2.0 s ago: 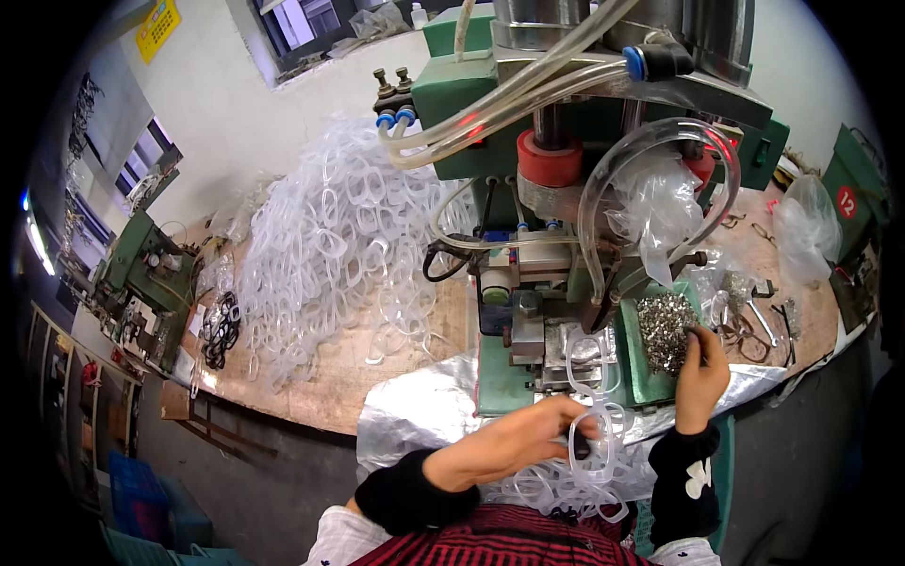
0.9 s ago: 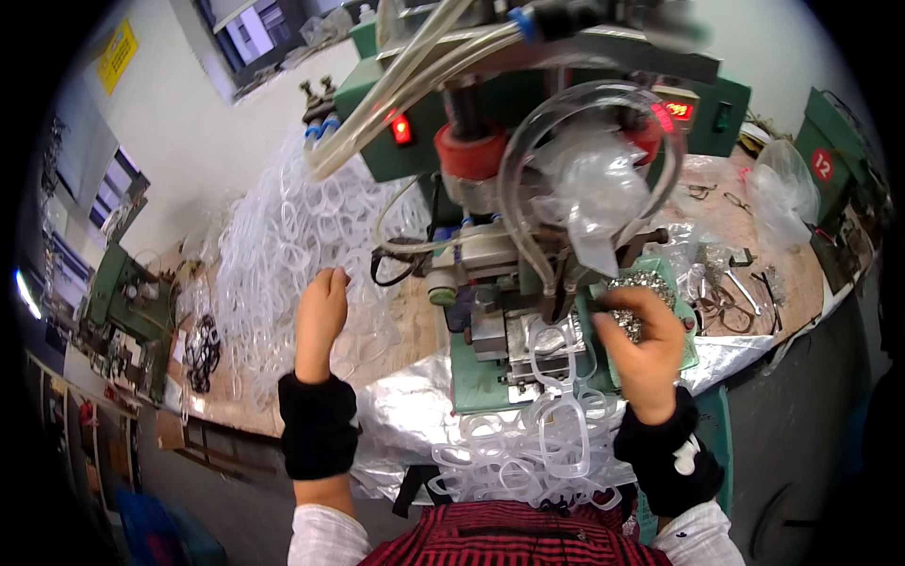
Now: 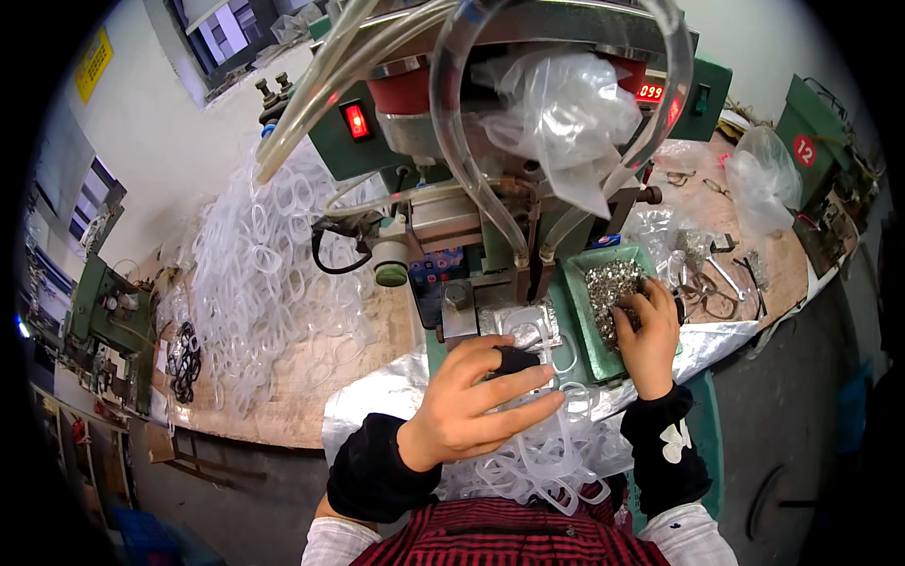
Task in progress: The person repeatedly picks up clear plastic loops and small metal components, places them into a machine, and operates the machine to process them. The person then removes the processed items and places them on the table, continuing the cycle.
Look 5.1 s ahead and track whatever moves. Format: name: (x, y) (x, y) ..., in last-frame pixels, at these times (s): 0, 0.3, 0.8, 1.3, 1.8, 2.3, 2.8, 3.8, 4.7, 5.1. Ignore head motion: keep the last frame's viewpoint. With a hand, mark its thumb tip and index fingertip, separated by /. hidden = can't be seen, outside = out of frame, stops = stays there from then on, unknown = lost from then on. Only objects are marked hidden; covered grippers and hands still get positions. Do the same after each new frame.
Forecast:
clear plastic eyeglass frame: hidden hidden hidden (328, 306) (352, 356) (541, 392) (534, 392) (534, 392) hidden hidden
clear plastic eyeglass frame: hidden hidden hidden hidden hidden hidden hidden (343, 317) (531, 391) (547, 395)
left hand: (529, 409)/(555, 397) (532, 424)/(545, 401) (356, 308)/(331, 298) (344, 298)/(343, 299) (372, 344)/(353, 316) (523, 410)/(557, 392) (470, 404)/(479, 387) (353, 319)/(346, 318) (510, 409)/(538, 391) (530, 415)/(553, 395)
right hand: (619, 315)/(627, 302) (608, 295)/(609, 282) (617, 302)/(617, 291) (619, 336)/(618, 319) (534, 317)/(565, 259) (614, 311)/(622, 295) (640, 306)/(641, 297) (551, 313)/(563, 285) (592, 319)/(600, 291) (629, 309)/(635, 300)

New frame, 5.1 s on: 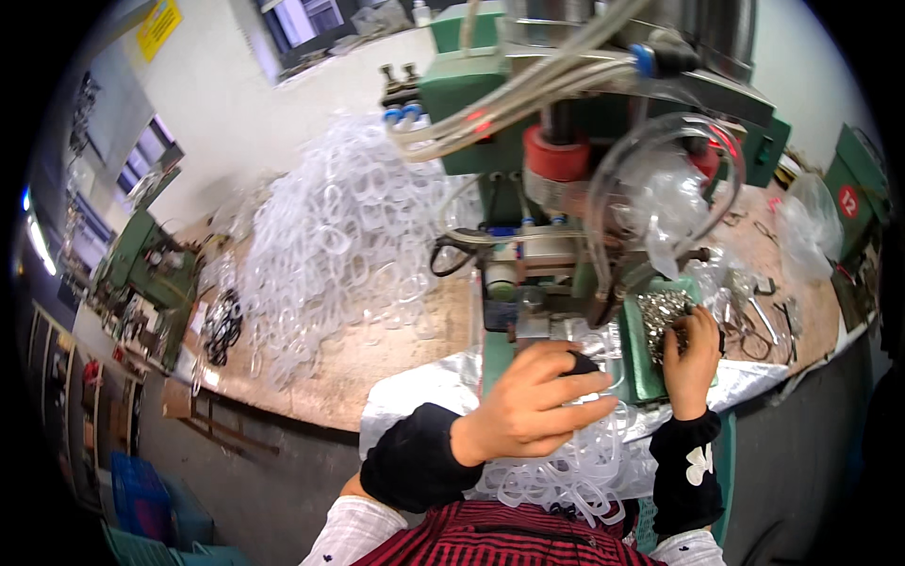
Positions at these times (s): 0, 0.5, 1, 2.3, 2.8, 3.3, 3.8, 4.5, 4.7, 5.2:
clear plastic eyeglass frame: hidden hidden (377, 280) (588, 397) (590, 397) (590, 397) (590, 397) hidden hidden hidden
clear plastic eyeglass frame: hidden hidden hidden hidden hidden (391, 295) (404, 280) (533, 382) (591, 400) (588, 397)
left hand: (583, 418)/(610, 400) (360, 304)/(357, 289) (379, 281)/(382, 274) (600, 370)/(608, 403) (523, 409)/(522, 409) (406, 296)/(398, 297) (414, 286)/(402, 275) (545, 380)/(562, 361) (590, 410)/(608, 397) (543, 420)/(553, 402)
right hand: (677, 334)/(683, 326) (674, 325)/(677, 315) (690, 364)/(695, 353) (678, 332)/(683, 324) (684, 336)/(685, 327) (676, 348)/(681, 339) (624, 326)/(636, 298) (616, 348)/(627, 301) (665, 337)/(674, 321) (688, 337)/(690, 328)

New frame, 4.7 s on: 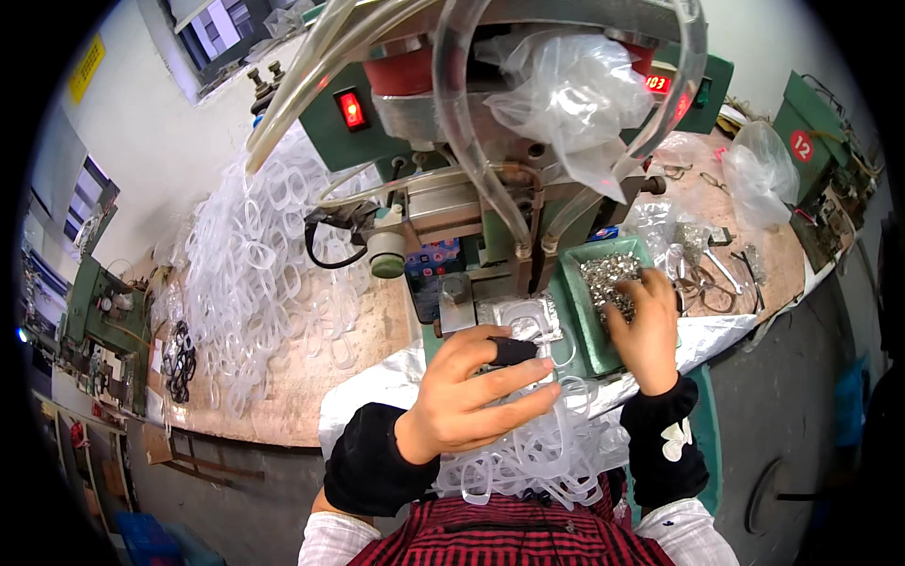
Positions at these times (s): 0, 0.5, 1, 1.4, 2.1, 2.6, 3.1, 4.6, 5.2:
clear plastic eyeglass frame: hidden hidden (320, 272) (314, 280) (344, 292) (536, 383) (541, 386) hidden hidden
clear plastic eyeglass frame: hidden hidden hidden hidden hidden hidden hidden (341, 296) (539, 378)
left hand: (534, 400)/(549, 385) (485, 417)/(490, 398) (347, 279)/(328, 270) (329, 275)/(328, 274) (348, 314)/(346, 275) (532, 401)/(554, 386) (446, 403)/(455, 391) (346, 317)/(354, 285) (536, 396)/(553, 385)
right hand: (614, 306)/(622, 287) (640, 302)/(640, 292) (621, 285)/(623, 274) (635, 335)/(637, 325) (529, 309)/(554, 258) (623, 308)/(630, 299) (617, 294)/(621, 284) (533, 314)/(558, 259) (623, 310)/(629, 304)

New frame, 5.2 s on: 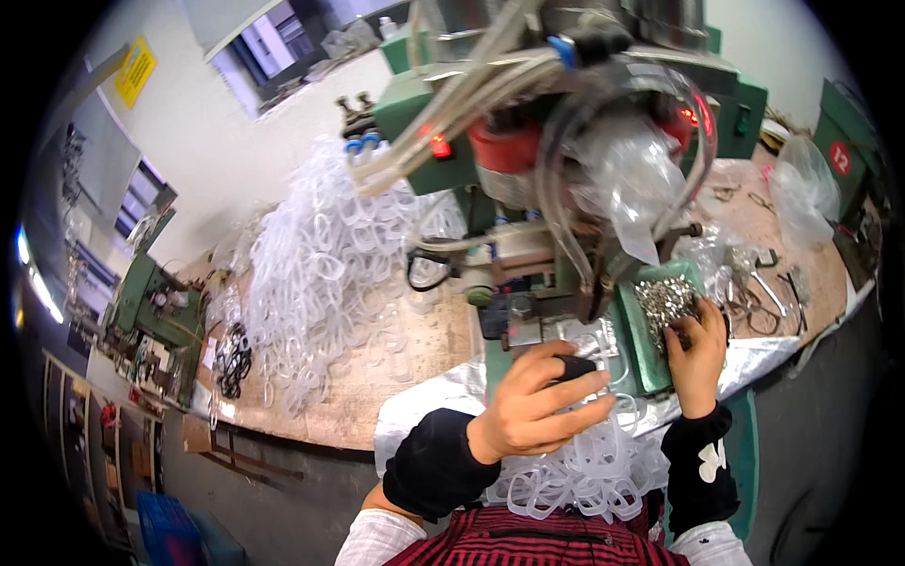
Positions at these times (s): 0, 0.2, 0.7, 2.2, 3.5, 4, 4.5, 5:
clear plastic eyeglass frame: hidden hidden hidden (580, 418) (592, 397) (592, 397) hidden hidden
clear plastic eyeglass frame: hidden hidden hidden hidden (375, 311) (395, 320) (443, 313) (592, 396)
left hand: (592, 410)/(609, 399) (585, 420)/(603, 404) (361, 331)/(366, 316) (586, 389)/(590, 409) (387, 333)/(394, 323) (400, 320)/(401, 307) (464, 324)/(465, 286) (574, 419)/(619, 398)
right hand: (676, 332)/(682, 327) (681, 322)/(685, 315) (680, 298)/(682, 289) (646, 330)/(649, 303) (699, 331)/(701, 322) (634, 314)/(633, 302) (599, 347)/(623, 282) (682, 320)/(686, 314)

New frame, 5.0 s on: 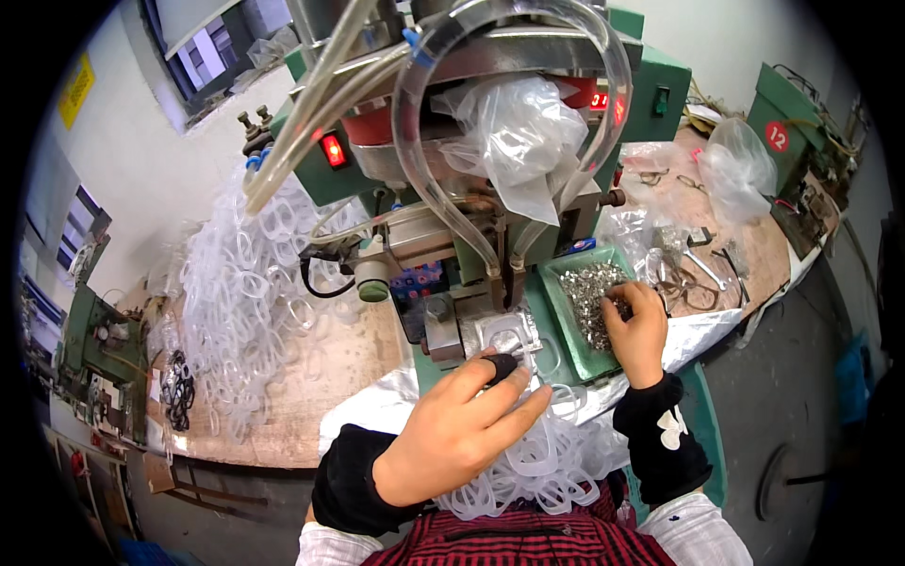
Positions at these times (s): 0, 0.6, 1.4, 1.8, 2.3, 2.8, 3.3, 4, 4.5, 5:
clear plastic eyeglass frame: hidden hidden (314, 316) (343, 335) (510, 392) (523, 393) (519, 388) (519, 388) hidden hidden
clear plastic eyeglass frame: hidden hidden hidden hidden hidden hidden hidden (307, 285) (383, 371) (525, 390)
left hand: (506, 414)/(548, 389) (364, 390)/(363, 370) (331, 311)/(330, 315) (332, 344)/(334, 325) (491, 414)/(517, 396) (496, 401)/(511, 385) (426, 328)/(399, 308) (326, 305)/(322, 305) (402, 368)/(397, 347) (519, 409)/(534, 396)
right hand: (612, 303)/(615, 297) (619, 318)/(622, 313) (570, 329)/(571, 311) (524, 316)/(546, 276) (567, 322)/(568, 295) (597, 300)/(596, 289) (599, 299)/(598, 289) (522, 311)/(541, 271) (519, 326)/(539, 271) (625, 338)/(637, 311)

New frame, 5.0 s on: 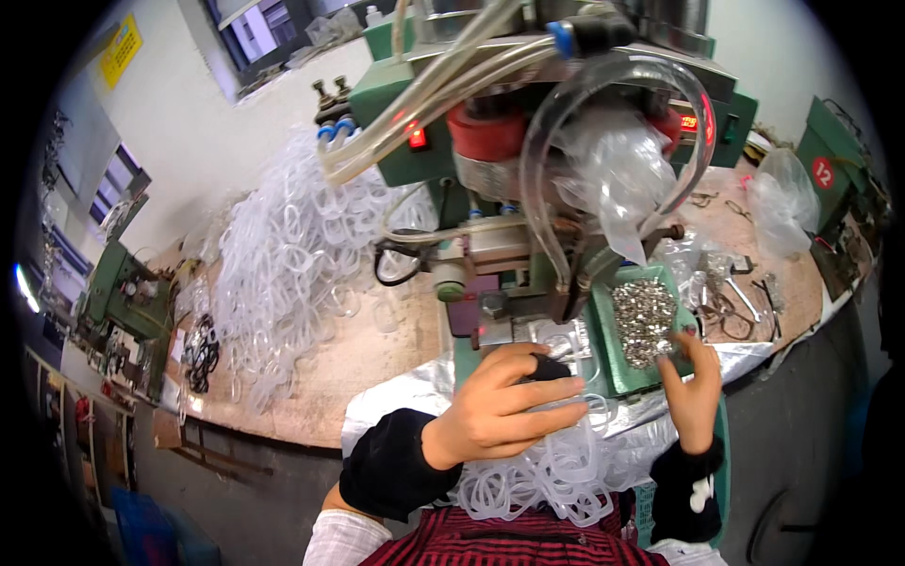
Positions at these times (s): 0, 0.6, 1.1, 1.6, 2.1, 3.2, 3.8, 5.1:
clear plastic eyeglass frame: hidden hidden (361, 291) (363, 317) (400, 379) (563, 402) (563, 402) hidden
clear plastic eyeglass frame: hidden hidden hidden hidden hidden hidden (354, 293) (561, 400)
left hand: (559, 418)/(578, 406) (355, 334)/(343, 318) (382, 304)/(362, 298) (378, 327)/(371, 322) (435, 377)/(446, 357) (342, 311)/(334, 301) (367, 296)/(366, 303) (560, 413)/(579, 402)
right hand: (664, 359)/(679, 333) (643, 330)/(648, 325) (668, 365)/(672, 358) (575, 321)/(600, 279) (610, 346)/(616, 307) (649, 306)/(649, 297) (664, 356)/(665, 348) (636, 314)/(641, 307)

